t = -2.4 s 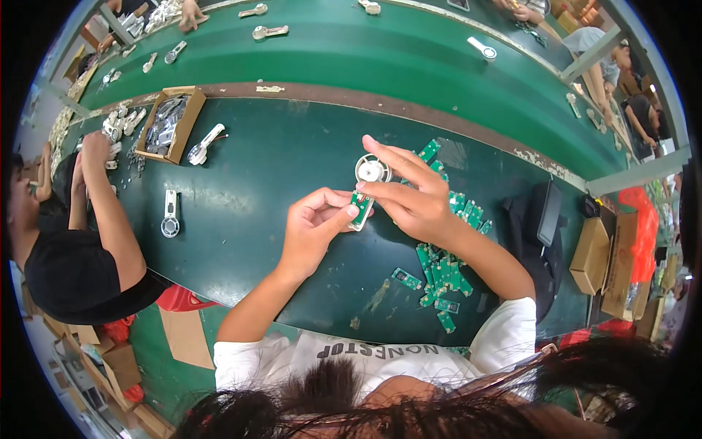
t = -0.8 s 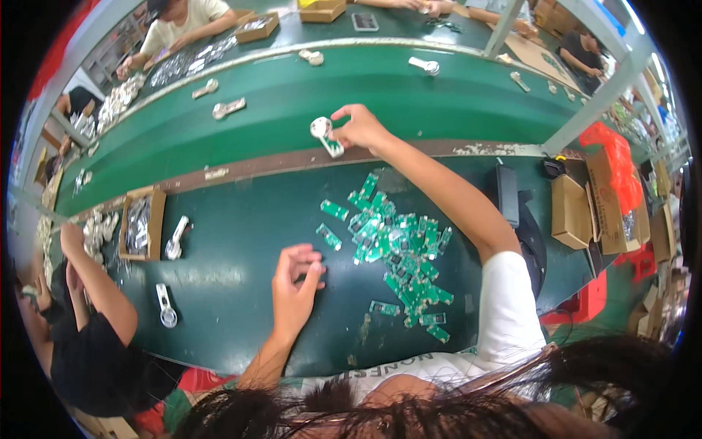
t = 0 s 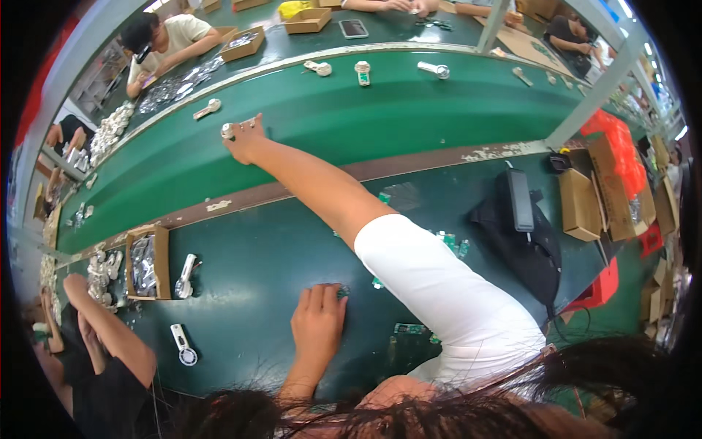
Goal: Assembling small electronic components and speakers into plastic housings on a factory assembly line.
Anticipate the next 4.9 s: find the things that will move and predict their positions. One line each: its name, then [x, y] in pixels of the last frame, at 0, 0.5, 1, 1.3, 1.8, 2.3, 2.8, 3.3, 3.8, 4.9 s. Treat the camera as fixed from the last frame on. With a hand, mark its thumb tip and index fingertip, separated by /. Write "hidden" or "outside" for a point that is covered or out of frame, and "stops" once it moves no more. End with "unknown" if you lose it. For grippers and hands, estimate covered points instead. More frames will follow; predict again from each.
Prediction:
white plastic fan housing: [236, 128] [252, 165] [298, 251] [313, 276] [328, 271] [334, 257] stops
small green circuit board: [341, 292] [326, 285] [299, 292] [300, 292] [302, 291] [302, 296] [303, 302] [307, 281] [314, 280] [320, 282]
left hand: [342, 299]/[337, 289] [330, 289]/[323, 269] [316, 280]/[303, 275] [319, 278]/[311, 278] [322, 284]/[313, 284] [302, 288]/[308, 284] [314, 287]/[314, 286] [307, 287]/[306, 283] [319, 287]/[317, 284] [323, 285]/[315, 287]
right hand: [240, 150]/[220, 135] [299, 130]/[301, 111] [284, 254]/[283, 203] [320, 267]/[305, 234] [328, 280]/[315, 274] [325, 283]/[327, 281] [329, 284]/[325, 276] [330, 273]/[331, 272] [328, 282]/[330, 282] [327, 284]/[328, 285]

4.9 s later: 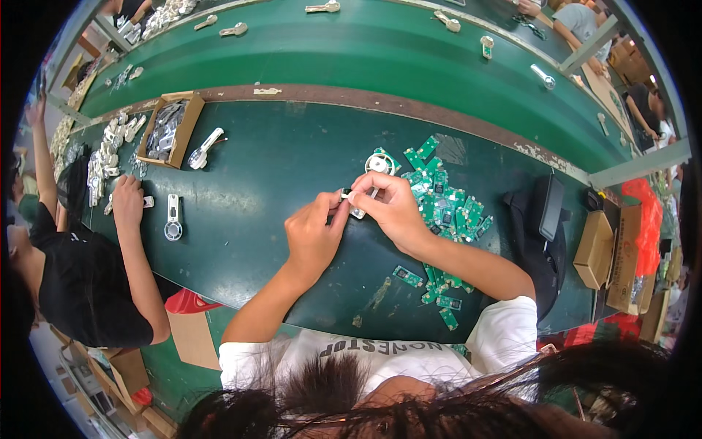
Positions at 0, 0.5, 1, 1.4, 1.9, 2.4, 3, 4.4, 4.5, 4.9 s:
white plastic fan housing: [376, 173] [377, 172] [371, 176] [382, 166] [363, 177] [360, 186] [360, 187] [403, 90] [418, 64] [460, 24]
small green circuit board: [343, 195] [345, 193] [341, 199] [338, 203] [350, 207] [351, 208] [353, 208] [403, 101] [419, 73] [463, 30]
left hand: [345, 201]/[337, 198] [347, 200]/[339, 198] [355, 206]/[348, 201] [344, 191]/[345, 199] [345, 199]/[349, 207] [344, 195]/[348, 203] [351, 205]/[352, 201] [343, 204]/[329, 169] [349, 207]/[349, 185] [351, 221]/[355, 196]
right hand: [350, 200]/[351, 201] [351, 196]/[353, 198] [356, 199]/[359, 200] [367, 181]/[351, 172] [366, 188]/[357, 181] [365, 194]/[356, 188] [368, 196]/[355, 191] [400, 94]/[409, 82] [419, 66]/[428, 56] [442, 76]/[450, 54]

